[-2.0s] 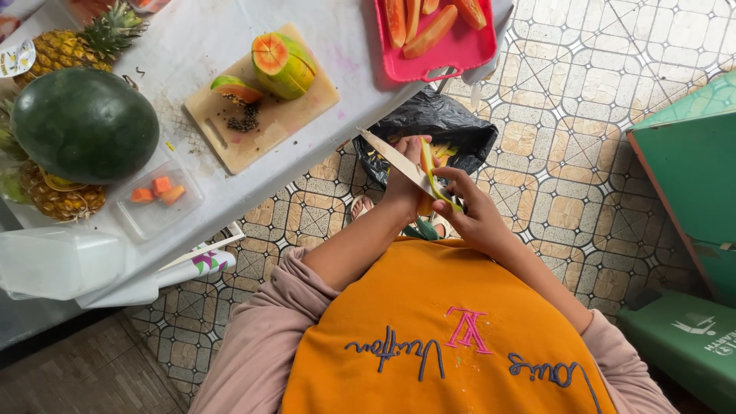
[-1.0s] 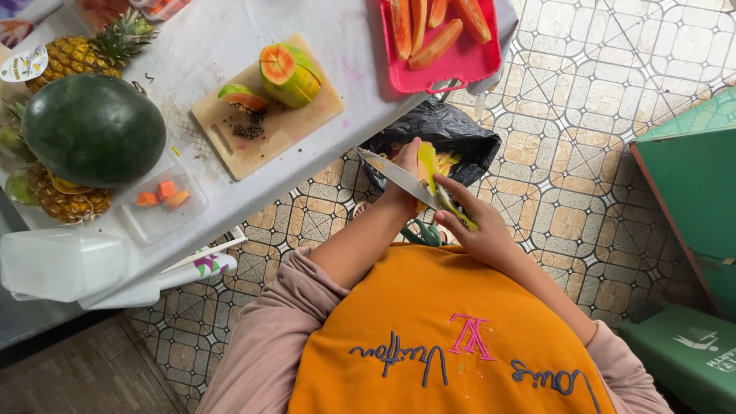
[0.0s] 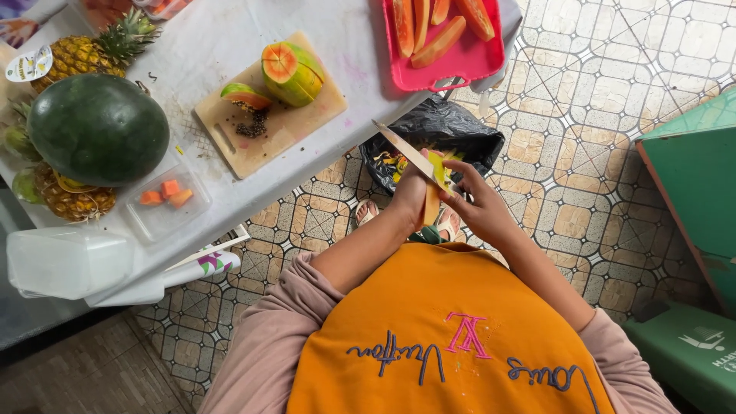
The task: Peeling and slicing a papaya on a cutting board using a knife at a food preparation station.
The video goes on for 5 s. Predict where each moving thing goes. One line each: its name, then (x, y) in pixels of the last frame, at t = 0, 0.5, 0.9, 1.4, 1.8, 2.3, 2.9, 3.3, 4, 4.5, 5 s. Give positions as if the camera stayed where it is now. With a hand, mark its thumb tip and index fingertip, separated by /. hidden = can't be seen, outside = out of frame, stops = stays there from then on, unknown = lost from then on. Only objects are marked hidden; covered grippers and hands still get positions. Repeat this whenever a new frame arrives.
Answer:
kitchen knife with black handle: (423, 164) (427, 158) (426, 161) (421, 174) (425, 159) (438, 159) (438, 160) (454, 170) (492, 172) (468, 166) (440, 153)
long papaya slice: (432, 192) (432, 193) (430, 194) (423, 185) (430, 195) (434, 196) (430, 195) (390, 178) (443, 72) (455, 66) (455, 66)
left hand: (422, 150)/(438, 155) (424, 155)/(439, 161) (420, 152)/(434, 158) (415, 147)/(429, 148) (422, 157)/(436, 157) (428, 160)/(436, 167) (422, 162)/(437, 167) (379, 151)/(396, 152) (446, 68)/(463, 43) (283, 108)/(267, 89) (253, 111)/(225, 80)
right hand: (440, 188)/(445, 159) (441, 185)/(446, 160) (441, 185)/(444, 163) (438, 191)/(437, 160) (438, 185)/(440, 155) (450, 182)/(444, 163) (447, 176)/(445, 169) (459, 152)/(443, 175) (500, 181)/(509, 159) (466, 164)/(465, 152) (441, 157)/(440, 151)

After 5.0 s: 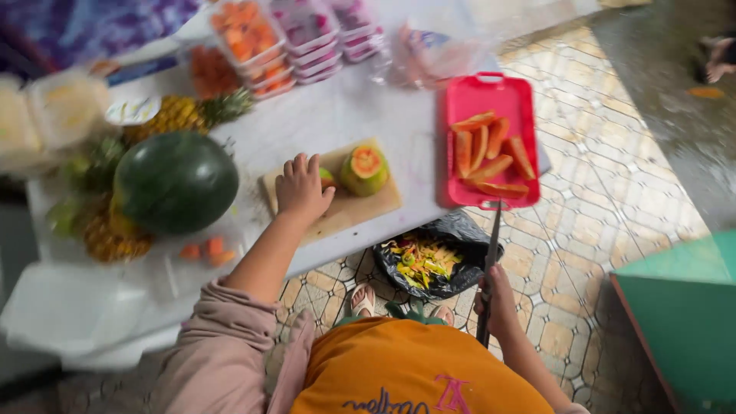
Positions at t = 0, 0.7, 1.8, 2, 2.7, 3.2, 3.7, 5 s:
kitchen knife with black handle: (490, 265) (499, 307) (506, 314) (515, 307) (527, 295) (525, 298) (519, 296) (506, 280)
tapered papaya slice: (320, 178) (305, 179) (480, 258) (482, 260) (501, 265) (496, 267) (490, 270) (487, 301)
left hand: (330, 194)/(315, 164) (320, 180)/(311, 180) (477, 223)/(490, 233) (468, 231)/(478, 241) (486, 233)/(491, 242) (490, 236)/(494, 245) (482, 241)/(499, 256) (483, 269)/(488, 279)
right hand: (493, 269)/(487, 262) (500, 318)/(495, 304) (519, 333)/(512, 295) (529, 331)/(526, 292) (544, 324)/(538, 294) (543, 328)/(537, 294) (537, 324)/(531, 291) (524, 308)/(525, 277)

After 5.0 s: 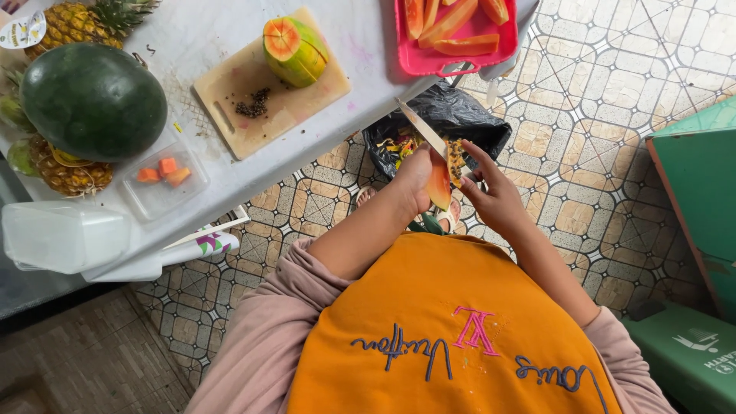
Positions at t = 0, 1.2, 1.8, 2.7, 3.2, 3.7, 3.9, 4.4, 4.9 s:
kitchen knife with black handle: (442, 148) (465, 162) (471, 164) (473, 144) (427, 160) (427, 154) (426, 154) (426, 160) (433, 152)
tapered papaya slice: (440, 178) (413, 175) (405, 164) (421, 137) (425, 125) (428, 131) (425, 129) (427, 145) (433, 159)
left hand: (429, 142)/(441, 153) (403, 139)/(425, 145) (381, 133)/(408, 127) (406, 93)/(401, 100) (398, 93)/(411, 112) (389, 96)/(406, 108) (390, 90)/(412, 103) (416, 97)/(427, 108) (429, 112)/(440, 121)
right hand: (462, 177)/(465, 142) (470, 164)/(465, 165) (471, 168)/(471, 151) (464, 168)/(457, 147) (436, 188)/(446, 138) (434, 184)/(443, 142) (435, 186)/(441, 147) (443, 189)/(442, 142) (445, 180)/(445, 144)

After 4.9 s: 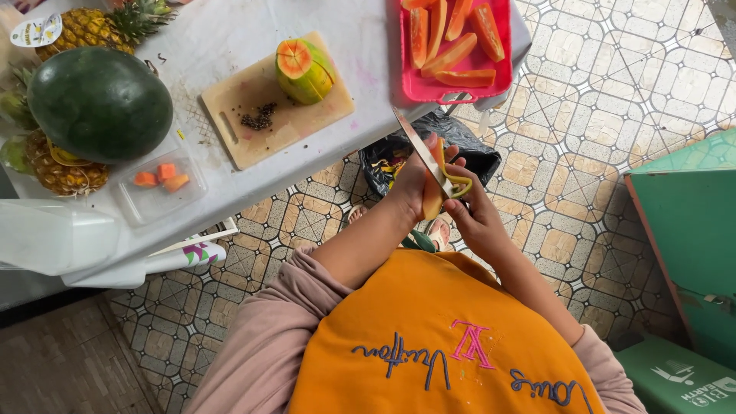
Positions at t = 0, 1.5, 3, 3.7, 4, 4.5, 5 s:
kitchen knife with black handle: (437, 173) (413, 202) (423, 183) (440, 165) (446, 163) (428, 184) (428, 177)
tapered papaya slice: (434, 179) (424, 175) (433, 187) (438, 207) (438, 206) (424, 195) (426, 196)
left hand: (433, 135)/(442, 145) (412, 140)/(426, 153) (428, 132)/(446, 143) (437, 147)/(459, 158) (442, 156)/(462, 163) (423, 151)/(441, 159) (424, 150)/(443, 156)
right hand: (447, 199)/(448, 165) (432, 221)/(432, 180) (447, 210)/(449, 179) (453, 190)/(459, 158) (456, 183)/(453, 169) (444, 204)/(443, 172) (443, 200)/(445, 168)

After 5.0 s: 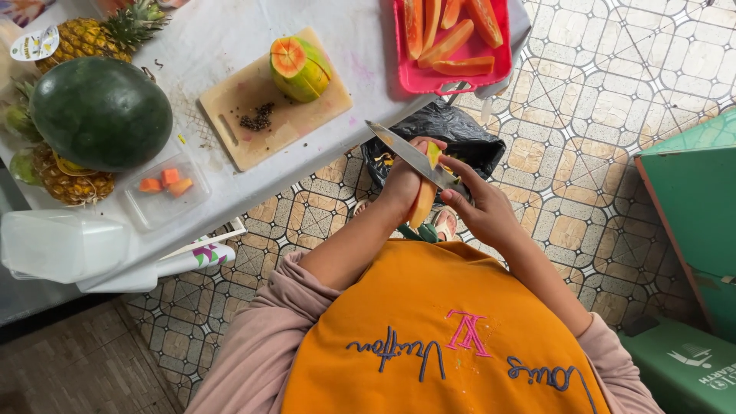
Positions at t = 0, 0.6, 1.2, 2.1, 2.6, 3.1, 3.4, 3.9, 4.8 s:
kitchen knife with black handle: (427, 168) (438, 155) (462, 183) (501, 160) (489, 168) (473, 149) (477, 155) (490, 167) (491, 183)
tapered papaya slice: (425, 187) (430, 194) (391, 181) (451, 74) (466, 24) (460, 34) stops
thick papaya wedge: hidden hidden hidden hidden hidden (282, 74) (282, 74) (282, 74) (298, 94)
left hand: (421, 141)/(440, 147) (433, 154)/(455, 154) (385, 144)/(407, 148) (458, 94)/(475, 66) (465, 66)/(474, 30) (320, 91)/(269, 75) (320, 89)/(282, 66) (317, 96)/(275, 74) (312, 101)/(284, 92)
right hand: (442, 191)/(443, 158) (454, 177)/(450, 156) (467, 162)/(454, 189) (504, 169)/(504, 163) (491, 165)/(486, 168) (475, 153)/(466, 153) (479, 161)/(470, 159) (492, 178)/(484, 174) (493, 192)/(485, 190)

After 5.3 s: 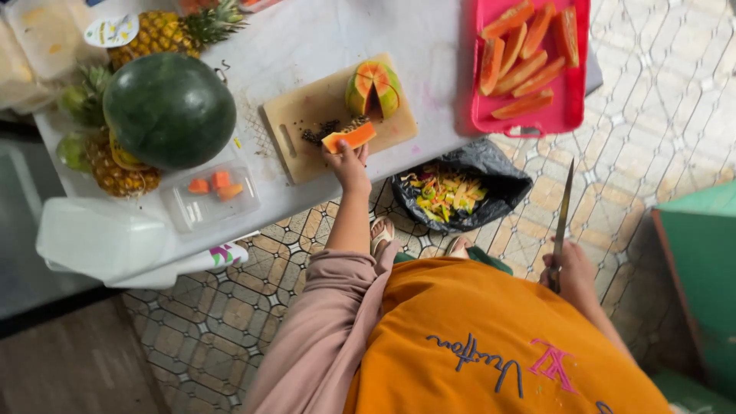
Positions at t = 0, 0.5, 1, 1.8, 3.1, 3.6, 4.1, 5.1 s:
kitchen knife with black handle: (560, 235) (534, 249) (530, 252) (524, 256) (522, 238) (529, 242) (538, 242) (530, 237)
thick papaya wedge: (348, 138) (440, 181) (472, 202) (470, 199) (470, 213) (481, 220) (484, 219) (501, 201)
left hand: (339, 140)/(326, 140) (417, 160)/(432, 170) (463, 178)/(462, 186) (463, 172)/(472, 173) (466, 192)/(470, 190) (484, 198)/(493, 195) (491, 198)/(494, 198) (493, 172)/(505, 182)
right hand: (564, 241)/(555, 239) (535, 249)/(532, 234) (539, 274)/(539, 252) (537, 276)/(531, 258) (531, 257)/(531, 248) (541, 260)/(534, 255) (551, 256)/(540, 254) (541, 260)/(543, 226)

